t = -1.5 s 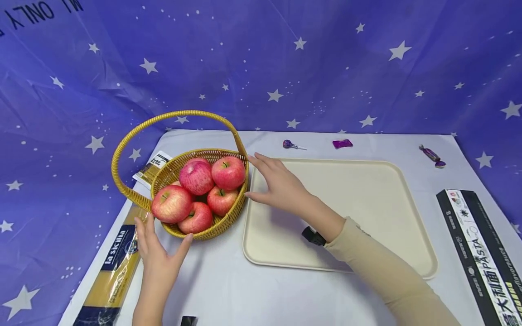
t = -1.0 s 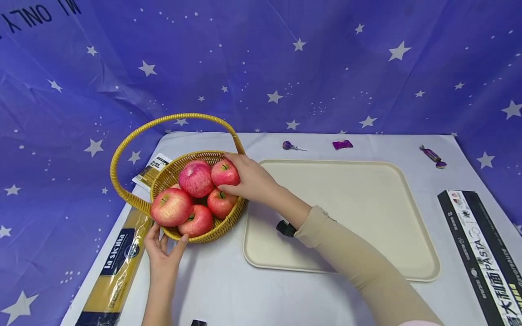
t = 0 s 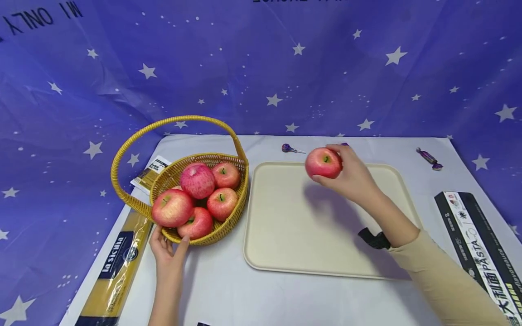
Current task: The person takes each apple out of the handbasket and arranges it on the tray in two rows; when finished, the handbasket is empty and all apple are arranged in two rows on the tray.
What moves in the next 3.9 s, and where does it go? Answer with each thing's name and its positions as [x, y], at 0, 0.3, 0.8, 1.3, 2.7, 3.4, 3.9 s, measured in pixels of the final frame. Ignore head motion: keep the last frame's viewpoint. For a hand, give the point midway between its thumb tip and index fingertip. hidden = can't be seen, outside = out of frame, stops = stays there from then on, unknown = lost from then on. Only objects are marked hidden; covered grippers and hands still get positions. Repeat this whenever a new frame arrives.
red apple: [323, 164] [370, 169] [385, 175] stops
mottled dark pink apple: [197, 180] [197, 180] [197, 180] [197, 180] [195, 180] [205, 174] [288, 168]
right hand: [320, 163] [370, 167] [386, 173] [381, 163] [189, 176] [203, 172] [286, 168]

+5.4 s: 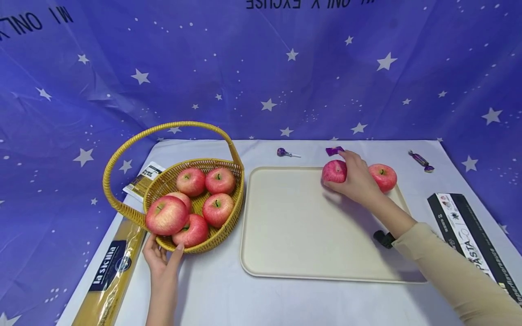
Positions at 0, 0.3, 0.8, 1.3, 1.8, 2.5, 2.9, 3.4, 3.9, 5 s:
red and yellow apple: [166, 216] [166, 216] [166, 216] [164, 216] [178, 206] [285, 170] [295, 175] stops
right hand: [331, 168] [294, 167] [188, 201] [158, 215] [176, 205] [281, 170] [294, 172] [296, 172] [293, 169] [206, 203]

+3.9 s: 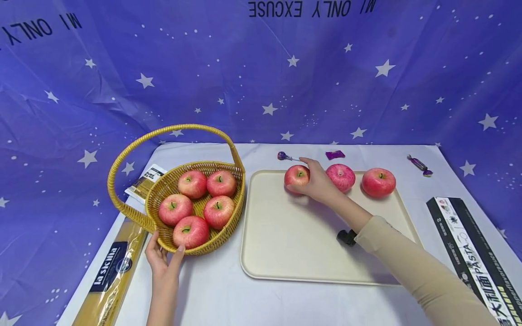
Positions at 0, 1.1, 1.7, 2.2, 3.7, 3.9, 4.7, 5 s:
red apple: [219, 212] [218, 212] [215, 213] [222, 195] [260, 181] stops
right hand: [293, 172] [208, 204] [207, 216] [213, 196] [256, 172] [251, 180] [186, 229] [187, 235]

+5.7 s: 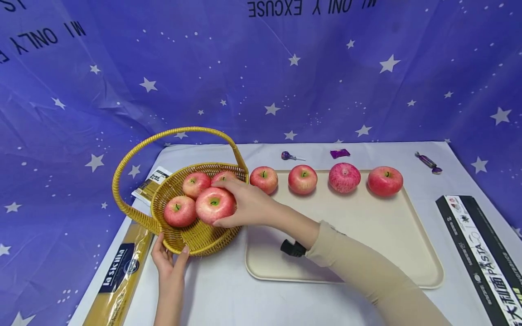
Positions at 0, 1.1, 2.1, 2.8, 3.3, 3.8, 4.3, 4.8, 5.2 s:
red apple: [215, 206] [405, 224] stops
red apple: [224, 181] [224, 181] [224, 181] [224, 181] [221, 185] [219, 188] [215, 189] [278, 176] [339, 197]
right hand: [212, 205] [408, 221] [363, 190] [232, 189] [213, 181] [216, 184] [212, 188] [276, 177] [337, 195]

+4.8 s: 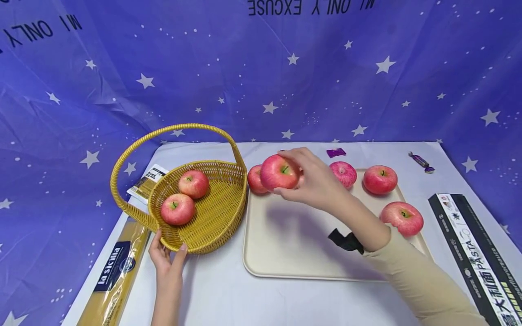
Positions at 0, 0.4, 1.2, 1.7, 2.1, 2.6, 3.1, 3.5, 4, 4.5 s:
red apple: [279, 173] [337, 195] [346, 211] stops
red and yellow apple: [193, 185] [193, 185] [193, 185] [193, 185] [193, 185] [192, 182] [194, 183] [205, 181] [267, 195] [295, 212]
right hand: [276, 174] [335, 193] [344, 209] [315, 192] [233, 185] [192, 179] [192, 182] [204, 182] [268, 196] [295, 213]

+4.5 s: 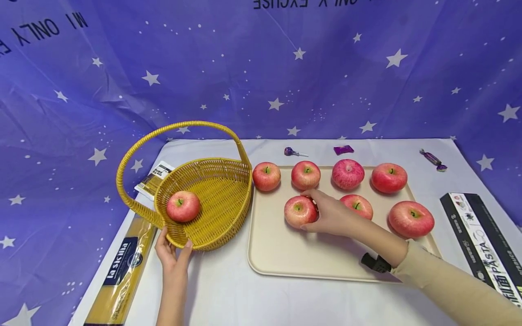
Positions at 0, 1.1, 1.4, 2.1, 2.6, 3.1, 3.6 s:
red apple: [183, 206] [183, 206] [180, 205] [192, 201] [253, 204] [262, 208] [259, 211]
right hand: [300, 212] [199, 201] [178, 204] [190, 203] [252, 204] [261, 208] [257, 211]

